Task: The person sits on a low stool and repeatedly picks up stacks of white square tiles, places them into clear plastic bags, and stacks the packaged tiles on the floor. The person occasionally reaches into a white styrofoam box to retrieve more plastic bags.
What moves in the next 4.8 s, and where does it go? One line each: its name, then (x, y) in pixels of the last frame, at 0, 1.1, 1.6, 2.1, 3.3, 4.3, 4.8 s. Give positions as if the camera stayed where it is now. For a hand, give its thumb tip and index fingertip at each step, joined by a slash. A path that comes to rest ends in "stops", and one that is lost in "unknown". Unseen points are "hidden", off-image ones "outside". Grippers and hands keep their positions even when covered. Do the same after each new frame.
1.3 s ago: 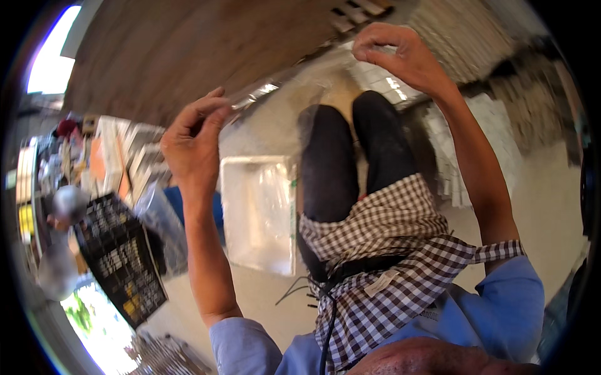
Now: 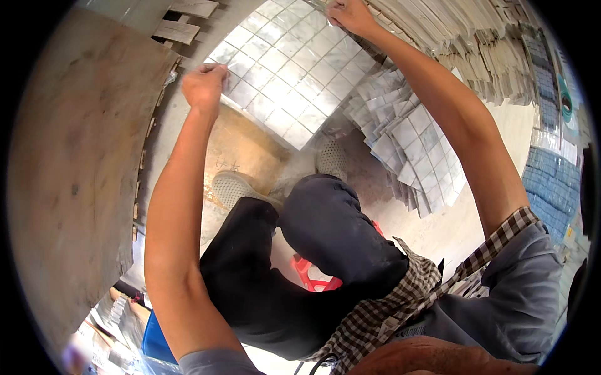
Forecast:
white marble mosaic tile sheet: (435, 150) (435, 150) (435, 150) (443, 136) (433, 133) (531, 199) (455, 111)
left hand: (225, 66)/(223, 68) (207, 68)/(186, 67) (241, 73)/(235, 62) (227, 65)/(221, 57) (347, 107)/(337, 96) (404, 150)/(396, 94) (357, 127)/(349, 126)
right hand: (331, 8)/(337, 15) outside (303, 25)/(301, 16) (447, 99)/(446, 88) (478, 143)/(471, 138) (570, 212)/(569, 191) (529, 40)/(518, 31)

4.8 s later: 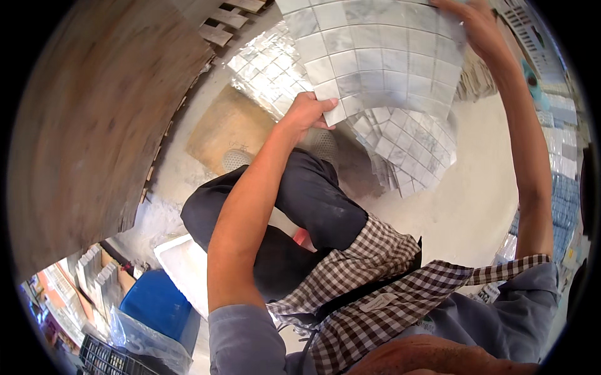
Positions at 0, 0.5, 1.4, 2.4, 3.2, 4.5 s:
white marble mosaic tile sheet: (381, 54) (305, 60) (299, 72) (298, 74) (301, 76) (264, 94)
left hand: (336, 102)/(333, 106) (307, 110)/(309, 114) (303, 116)/(304, 120) (291, 121)/(288, 126) (292, 116)/(289, 123) (223, 263)/(220, 258)
right hand: (435, 1)/(433, 1) (310, 3)/outside (303, 17)/(314, 14) (325, 37)/(331, 30) (330, 34)/(337, 31) (264, 106)/(262, 104)

